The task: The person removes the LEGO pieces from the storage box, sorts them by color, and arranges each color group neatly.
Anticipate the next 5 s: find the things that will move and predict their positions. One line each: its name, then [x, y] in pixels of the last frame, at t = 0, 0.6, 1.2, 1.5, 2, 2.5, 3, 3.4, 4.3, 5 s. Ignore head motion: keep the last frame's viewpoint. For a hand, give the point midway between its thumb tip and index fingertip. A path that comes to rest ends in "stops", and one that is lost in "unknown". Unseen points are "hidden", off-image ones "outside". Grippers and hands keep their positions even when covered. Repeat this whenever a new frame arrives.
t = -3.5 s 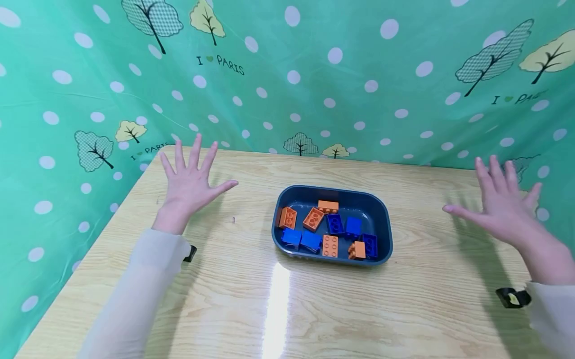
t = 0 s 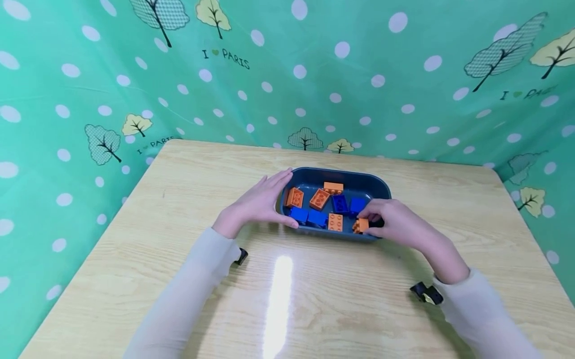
orange LEGO brick: [361, 226] [360, 215] [352, 213] [340, 223] [318, 238] [298, 254] [296, 256] [295, 249] stops
right hand: [361, 227] [363, 211] [362, 215] [349, 225] [327, 242] [305, 258] [302, 260] [302, 254] [306, 252] [314, 233]

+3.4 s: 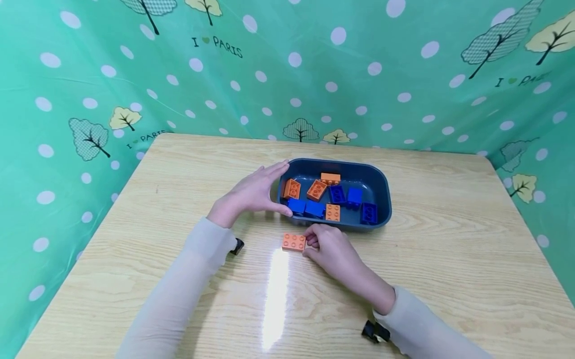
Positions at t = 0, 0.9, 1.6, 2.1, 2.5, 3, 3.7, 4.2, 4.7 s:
right hand: [300, 247] [304, 245] [312, 225] [326, 194] [332, 197] [333, 206] [340, 207] stops

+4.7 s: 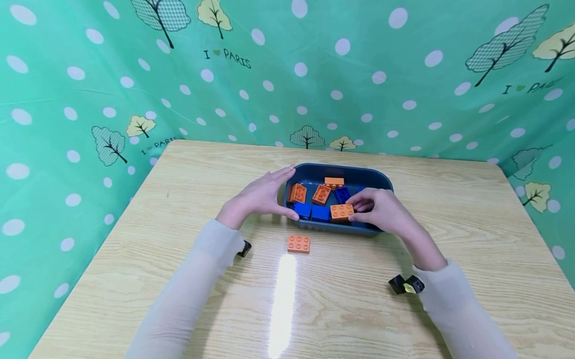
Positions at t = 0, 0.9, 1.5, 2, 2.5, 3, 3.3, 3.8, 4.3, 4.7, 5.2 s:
orange LEGO brick: [342, 211] [337, 216] [327, 231] [322, 241] [321, 246] stops
right hand: [347, 212] [342, 217] [332, 234] [327, 244] [326, 249] [325, 252] [326, 251] [324, 250] [324, 249] [328, 251] [331, 249]

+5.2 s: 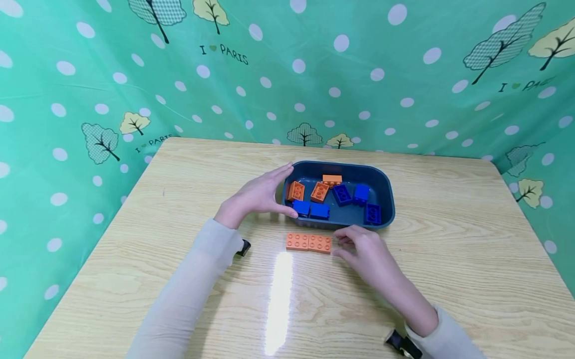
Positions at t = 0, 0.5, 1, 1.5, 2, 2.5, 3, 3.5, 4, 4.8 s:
right hand: [330, 246] [334, 236] [337, 217] [335, 197] [333, 187] [331, 184] [326, 190] [329, 191] [331, 185] [330, 181]

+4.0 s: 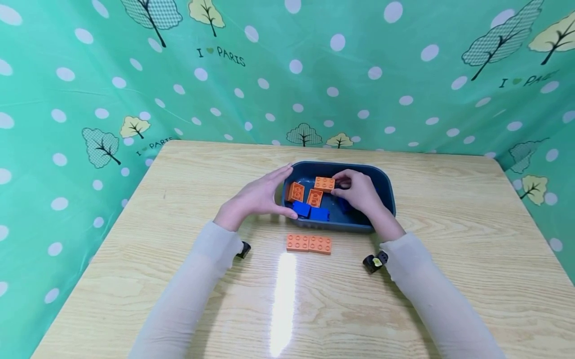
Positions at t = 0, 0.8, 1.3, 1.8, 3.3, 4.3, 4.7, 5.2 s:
orange LEGO brick: [324, 183] [323, 181] [329, 179] [336, 186] [346, 222] [345, 249] stops
right hand: [331, 185] [329, 181] [335, 179] [344, 186] [355, 224] [354, 251] stops

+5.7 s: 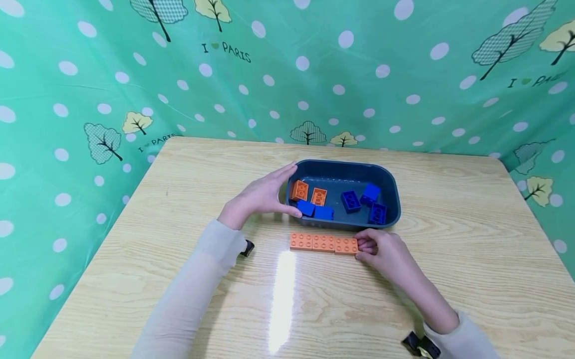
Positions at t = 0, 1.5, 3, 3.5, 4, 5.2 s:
right hand: [354, 249] [355, 239] [313, 188] [297, 183] [291, 186] [296, 181]

